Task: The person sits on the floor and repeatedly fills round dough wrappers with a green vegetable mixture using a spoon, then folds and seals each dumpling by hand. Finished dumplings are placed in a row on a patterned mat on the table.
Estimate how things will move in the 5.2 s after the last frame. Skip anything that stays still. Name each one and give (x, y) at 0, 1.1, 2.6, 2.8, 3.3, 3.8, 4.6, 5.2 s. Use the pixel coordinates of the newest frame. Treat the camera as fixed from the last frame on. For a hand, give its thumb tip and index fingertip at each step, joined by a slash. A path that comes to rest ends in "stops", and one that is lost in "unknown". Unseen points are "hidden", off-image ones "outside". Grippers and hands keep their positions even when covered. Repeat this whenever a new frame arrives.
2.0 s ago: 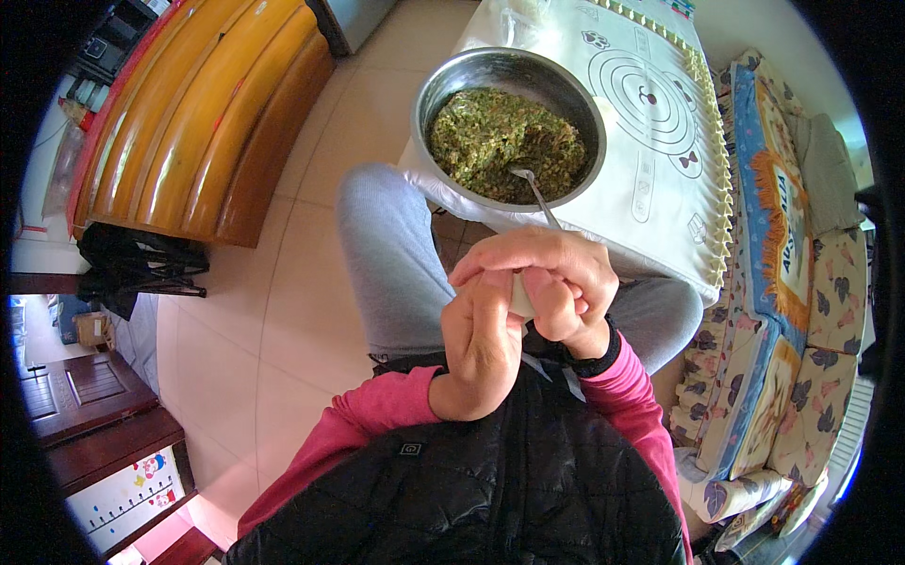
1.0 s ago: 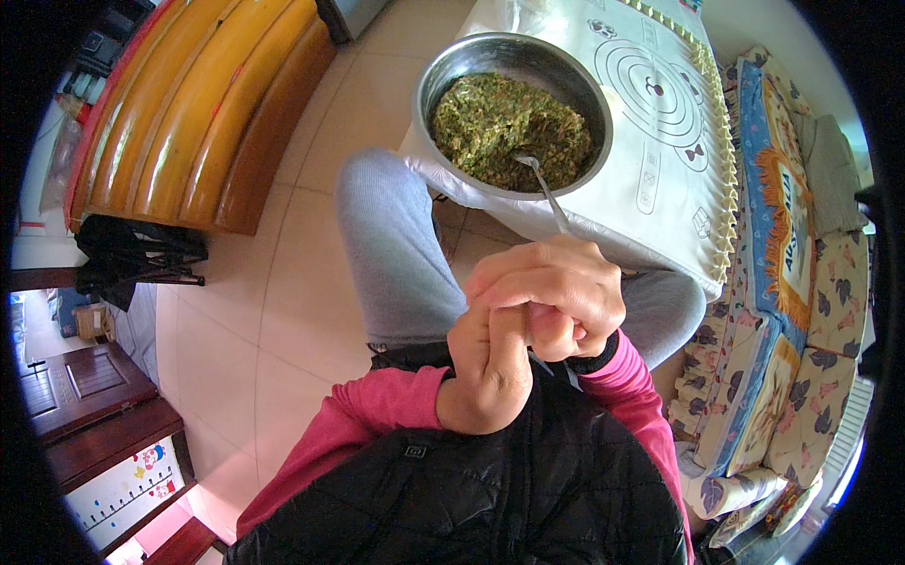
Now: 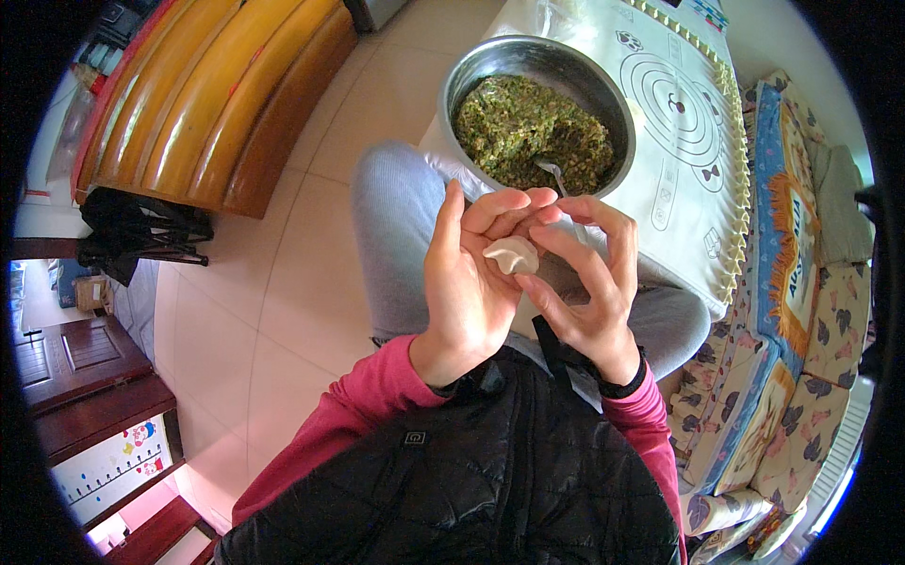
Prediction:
white folded dumpling: (512, 256) (524, 273) (550, 279) (548, 281) (552, 285) (559, 251) (572, 251) (577, 240)
left hand: (439, 191)/(518, 202) (470, 199)/(531, 231) (508, 193)/(548, 238) (507, 193)/(550, 243) (527, 196)/(569, 217) (523, 194)/(585, 207) (548, 206)/(600, 204) (548, 207)/(594, 202)
right hand: (524, 276)/(538, 231) (527, 311)/(565, 240) (543, 313)/(581, 297) (539, 320)/(571, 305) (589, 311)/(590, 294) (588, 290)/(618, 256) (596, 256)/(602, 243) (593, 270)/(607, 244)

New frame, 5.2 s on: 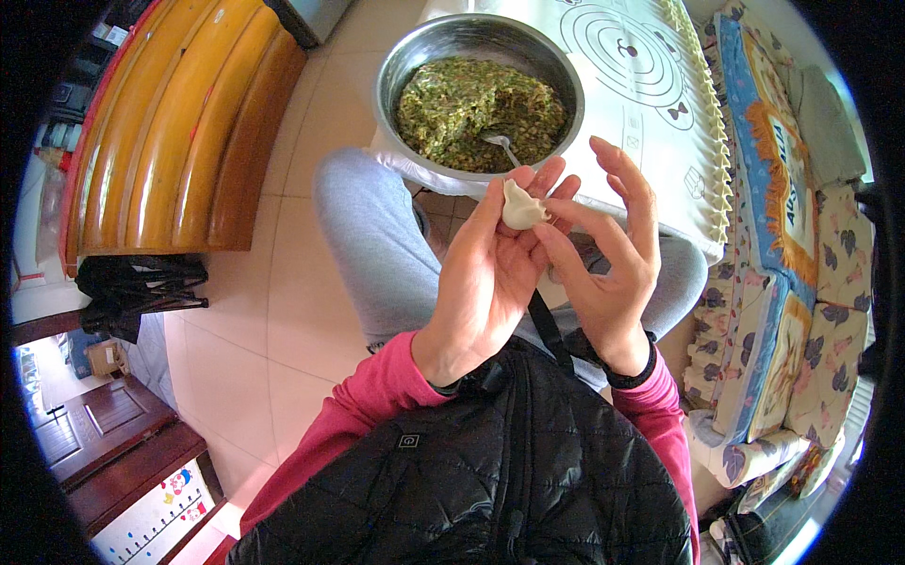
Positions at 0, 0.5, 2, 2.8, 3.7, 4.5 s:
white folded dumpling: (522, 208) (538, 210) (681, 39) (683, 38) hidden hidden
left hand: (483, 180)/(533, 164) (506, 193)/(545, 175) (286, 196)/(288, 188) (280, 201)/(283, 190) (293, 191)/(293, 183) (242, 233)/(244, 212)
right hand: (550, 235)/(555, 205) (560, 225)/(563, 195) (683, 37)/(685, 40) (686, 36)/(687, 40) (694, 4)/(692, 3) (575, 82)/(572, 80)

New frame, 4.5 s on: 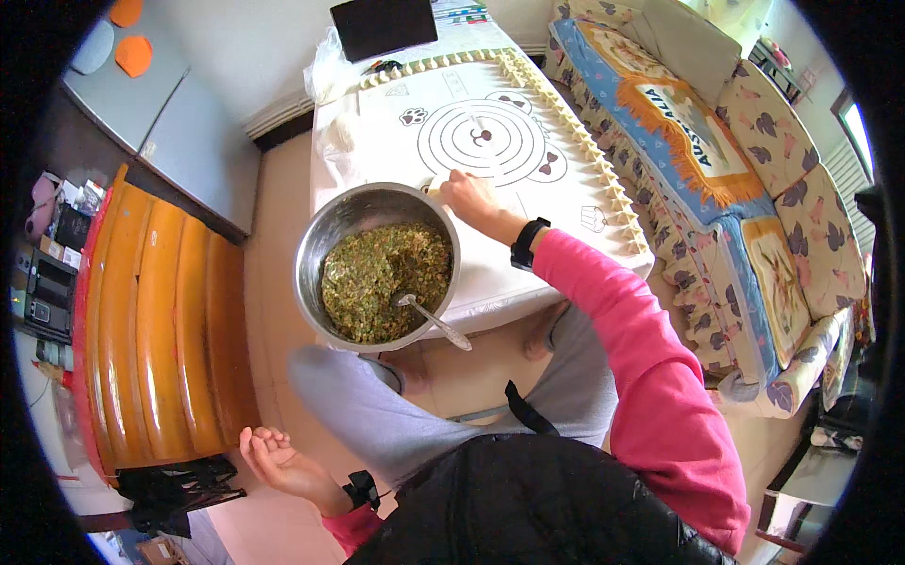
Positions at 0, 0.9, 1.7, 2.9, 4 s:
round dough wrapper (second dumpling): (438, 189) (415, 287) (364, 399) (351, 385) (369, 360)
metal spoon: (431, 319) hidden (415, 304) (428, 278) (419, 364)
left hand: (253, 441)/(248, 426) (363, 330)/(417, 297) (356, 393)/(369, 373) (331, 386)/(343, 361) (328, 350)/(369, 332)
right hand: (453, 197)/(450, 195) (442, 265)/(428, 225) (442, 318)/(422, 309) (443, 261)/(438, 268) (475, 380)/(451, 380)

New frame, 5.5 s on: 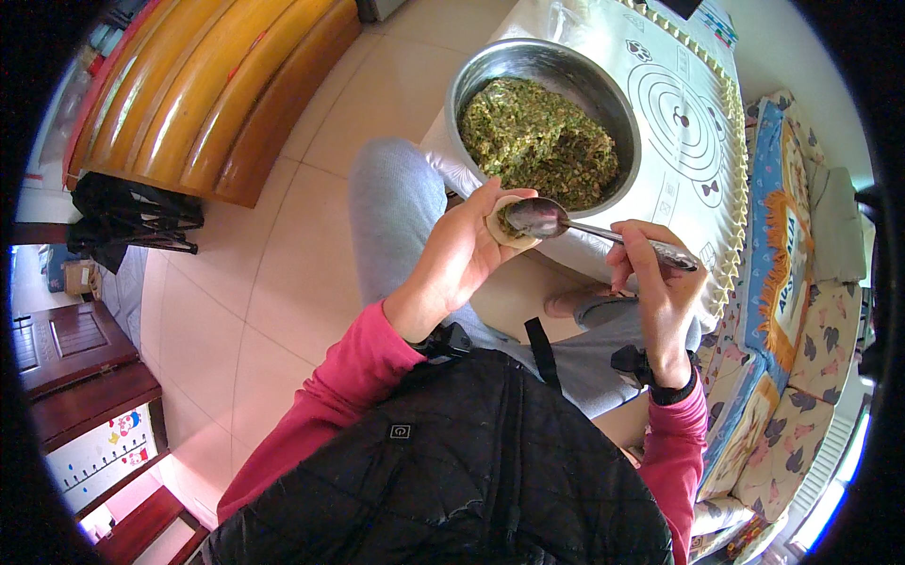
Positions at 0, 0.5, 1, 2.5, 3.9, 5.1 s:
round dough wrapper (second dumpling): (513, 220) (511, 209) (536, 240) (547, 255) (575, 265) (590, 315)
metal spoon: (591, 230) (571, 212) (574, 203) stops
left hand: (488, 177)/(530, 189) (478, 164)/(530, 180) (506, 182)/(558, 208) (554, 258)/(565, 223) (542, 253)/(585, 223) (559, 272)/(586, 314)
right hand: (649, 234)/(633, 224) (578, 247)/(574, 215) (571, 277)/(559, 256) (570, 248)/(582, 238) (618, 263)/(594, 230) (618, 283)/(564, 267)

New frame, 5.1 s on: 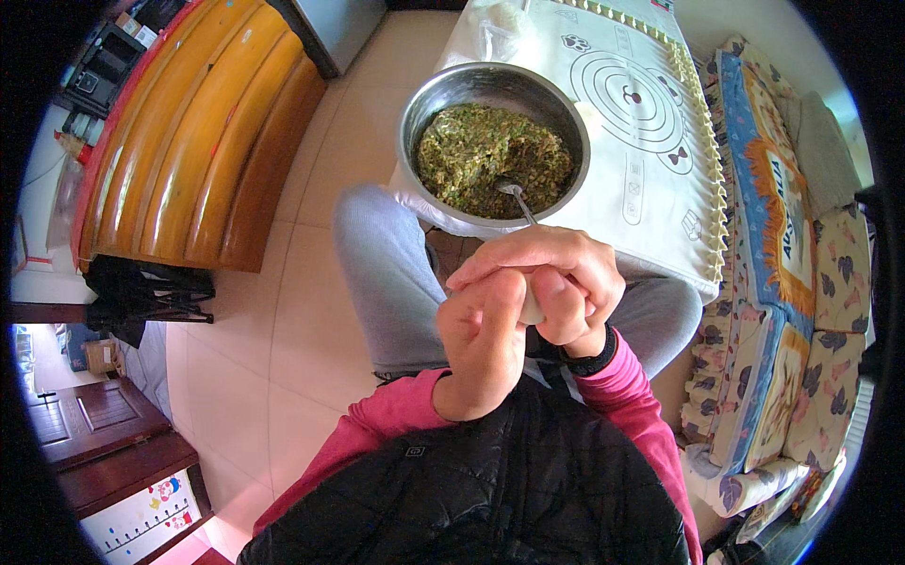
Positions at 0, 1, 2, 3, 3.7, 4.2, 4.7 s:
round dough wrapper (second dumpling): (530, 302) (527, 324) hidden (490, 286) (579, 226) (707, 74) (689, 85)
left hand: (497, 271)/(535, 304) (496, 298)/(546, 293) (501, 315)/(542, 315) (434, 219)/(484, 228) (449, 214)/(499, 201) (313, 219)/(326, 207) (323, 207)/(338, 206)
right hand: (541, 266)/(488, 264) (541, 283)/(492, 283) (508, 310)/(481, 309) (515, 306)/(511, 265) (606, 234)/(602, 216) (714, 73)/(716, 77) (689, 84)/(691, 87)

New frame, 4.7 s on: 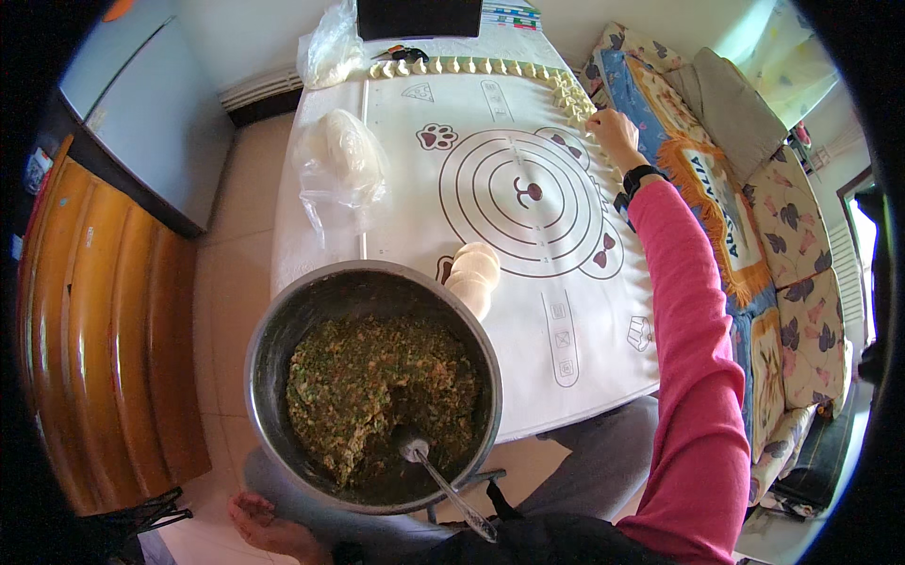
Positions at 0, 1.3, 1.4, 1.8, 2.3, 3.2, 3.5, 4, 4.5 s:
round dough wrapper: (472, 277) (471, 264) (469, 262) (519, 301) outside outside outside outside (320, 559)
metal spoon: (444, 484) (444, 484) (444, 484) (444, 484) (442, 477) (437, 463) (432, 443) (422, 445) (438, 436)
left hand: (237, 509)/(249, 492) outside/(223, 564) outside outside outside/(454, 518) (320, 547)/(333, 528) (312, 549)/(326, 527) (306, 545)/(316, 521) (293, 540)/(309, 517)
right hand: (588, 125)/(590, 126) (478, 274)/(482, 265) (477, 269)/(480, 265) (518, 280)/(516, 267) (497, 536)/(483, 516) (476, 471)/(456, 464) (455, 439)/(445, 421) (450, 432)/(432, 421) (491, 418)/(465, 409)

